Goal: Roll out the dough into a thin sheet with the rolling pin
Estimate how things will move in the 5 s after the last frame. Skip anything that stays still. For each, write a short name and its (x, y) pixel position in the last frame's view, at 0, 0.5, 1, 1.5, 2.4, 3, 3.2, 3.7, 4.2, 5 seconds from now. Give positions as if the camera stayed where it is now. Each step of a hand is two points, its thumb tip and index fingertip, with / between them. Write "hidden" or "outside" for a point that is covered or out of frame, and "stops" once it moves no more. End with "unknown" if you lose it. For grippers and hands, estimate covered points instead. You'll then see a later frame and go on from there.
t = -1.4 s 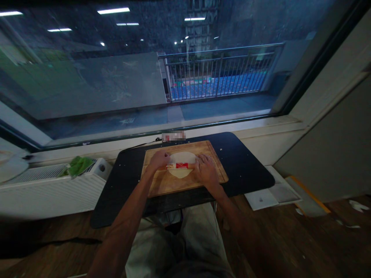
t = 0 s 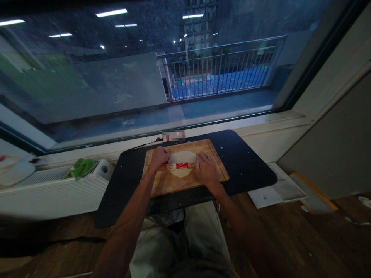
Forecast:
wooden rolling pin with red and white label: (182, 166) (181, 167) (181, 168) (181, 166) (179, 156) (183, 164) (182, 162) (180, 156) (181, 161) (181, 162)
left hand: (166, 157)/(169, 157) (165, 159)/(170, 160) (168, 161)/(169, 163) (159, 159)/(160, 158) (161, 142)/(161, 138) (164, 160)/(162, 152) (164, 156)/(163, 150) (163, 145)/(163, 142) (166, 155)/(166, 159) (166, 158)/(171, 159)
right hand: (196, 161)/(194, 157) (196, 161)/(193, 159) (196, 161)/(193, 158) (196, 160)/(195, 154) (190, 139)/(192, 137) (196, 156)/(194, 149) (196, 154)/(194, 150) (190, 140)/(192, 139) (194, 153)/(193, 150) (193, 154)/(193, 153)

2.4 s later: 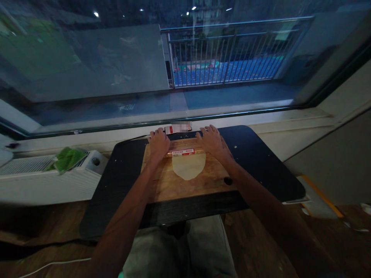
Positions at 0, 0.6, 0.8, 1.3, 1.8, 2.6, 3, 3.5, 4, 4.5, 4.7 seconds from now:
wooden rolling pin with red and white label: (184, 152) (188, 163) (188, 160) (185, 152) (186, 158) (187, 160) (187, 158) (186, 161) (195, 156) (211, 147) (211, 148)
flat round sheet of pale dough: (188, 164) (188, 164) (188, 164) (188, 164) (188, 164) (188, 164) (188, 164) (188, 164) (188, 164) (203, 164) (204, 163)
left hand: (164, 135)/(163, 130) (167, 156)/(165, 147) (167, 152)/(165, 144) (166, 138)/(166, 135) (169, 151)/(169, 155) (170, 154)/(175, 155) (171, 152)/(172, 154) (168, 151)/(170, 155) (172, 153)/(172, 151) (202, 172)/(199, 150) (213, 176)/(203, 150)
right hand: (198, 134)/(200, 131) (206, 155)/(202, 146) (205, 153)/(202, 146) (198, 134)/(200, 133) (202, 150)/(200, 146) (202, 152)/(201, 150) (202, 152)/(201, 150) (199, 158)/(199, 153) (214, 157)/(212, 151) (230, 155)/(228, 152) (230, 156)/(228, 153)

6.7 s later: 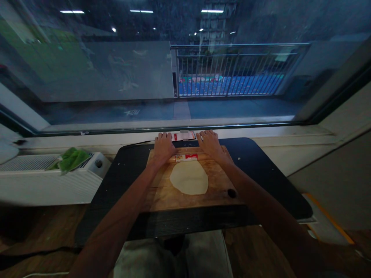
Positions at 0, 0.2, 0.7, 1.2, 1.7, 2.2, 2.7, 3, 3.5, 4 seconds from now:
wooden rolling pin with red and white label: (187, 158) (188, 158) (188, 167) (189, 159) (189, 160) (190, 169) (189, 162) (188, 161) (190, 167) (189, 161)
left hand: (170, 143)/(171, 138) (169, 143)/(171, 139) (170, 157)/(167, 155) (171, 146)/(169, 144) (172, 149)/(168, 145) (178, 165)/(178, 156) (176, 147)/(174, 142) (176, 149)/(175, 142) (176, 161)/(175, 154) (177, 150)/(177, 145)
right hand: (198, 135)/(199, 137) (197, 136)/(200, 137) (202, 157)/(201, 150) (199, 142)/(201, 141) (199, 145)/(200, 143) (204, 163)/(201, 156) (200, 147)/(199, 142) (198, 148)/(198, 141) (202, 161)/(199, 152) (197, 145)/(198, 138)

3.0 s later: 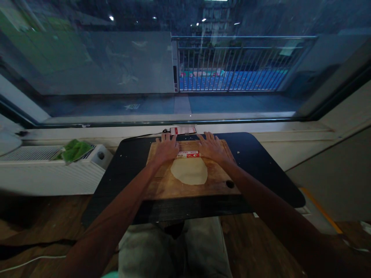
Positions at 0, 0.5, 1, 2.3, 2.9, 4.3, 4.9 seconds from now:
wooden rolling pin with red and white label: (189, 154) (191, 160) (190, 154) (193, 165) (192, 172) (192, 170) (191, 159)
left hand: (177, 142)/(176, 136) (178, 154)/(177, 147) (178, 143)/(178, 139) (181, 166)/(184, 161) (178, 173)/(183, 168) (178, 168)/(181, 165) (178, 155)/(176, 152)
right hand: (199, 142)/(198, 135) (203, 154)/(199, 145) (198, 139)/(199, 132) (202, 161)/(202, 155) (211, 175)/(205, 166) (210, 165)/(207, 161) (205, 153)/(203, 149)

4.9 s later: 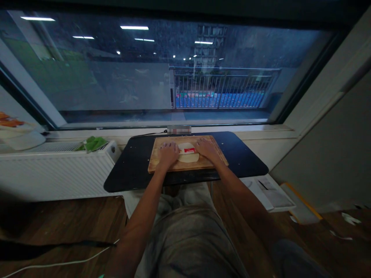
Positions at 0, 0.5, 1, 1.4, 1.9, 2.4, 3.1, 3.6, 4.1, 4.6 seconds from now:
wooden rolling pin with red and white label: (187, 151) (187, 158) (187, 154) (188, 156) (188, 157) (187, 155) stops
left hand: (176, 147)/(175, 146) (176, 154)/(175, 156) (176, 149)/(175, 151) (177, 154)/(175, 156) (178, 154)/(177, 155) (179, 154)/(176, 155) (180, 152)/(177, 155) (181, 152)/(179, 155) stops
right hand: (197, 145)/(196, 144) (202, 153)/(201, 153) (199, 146)/(199, 145) (200, 149)/(200, 150) (201, 151)/(201, 151) (195, 148)/(194, 146) (199, 149)/(198, 147) (199, 149)/(198, 148) (201, 151)/(202, 150) (197, 148)/(198, 147)

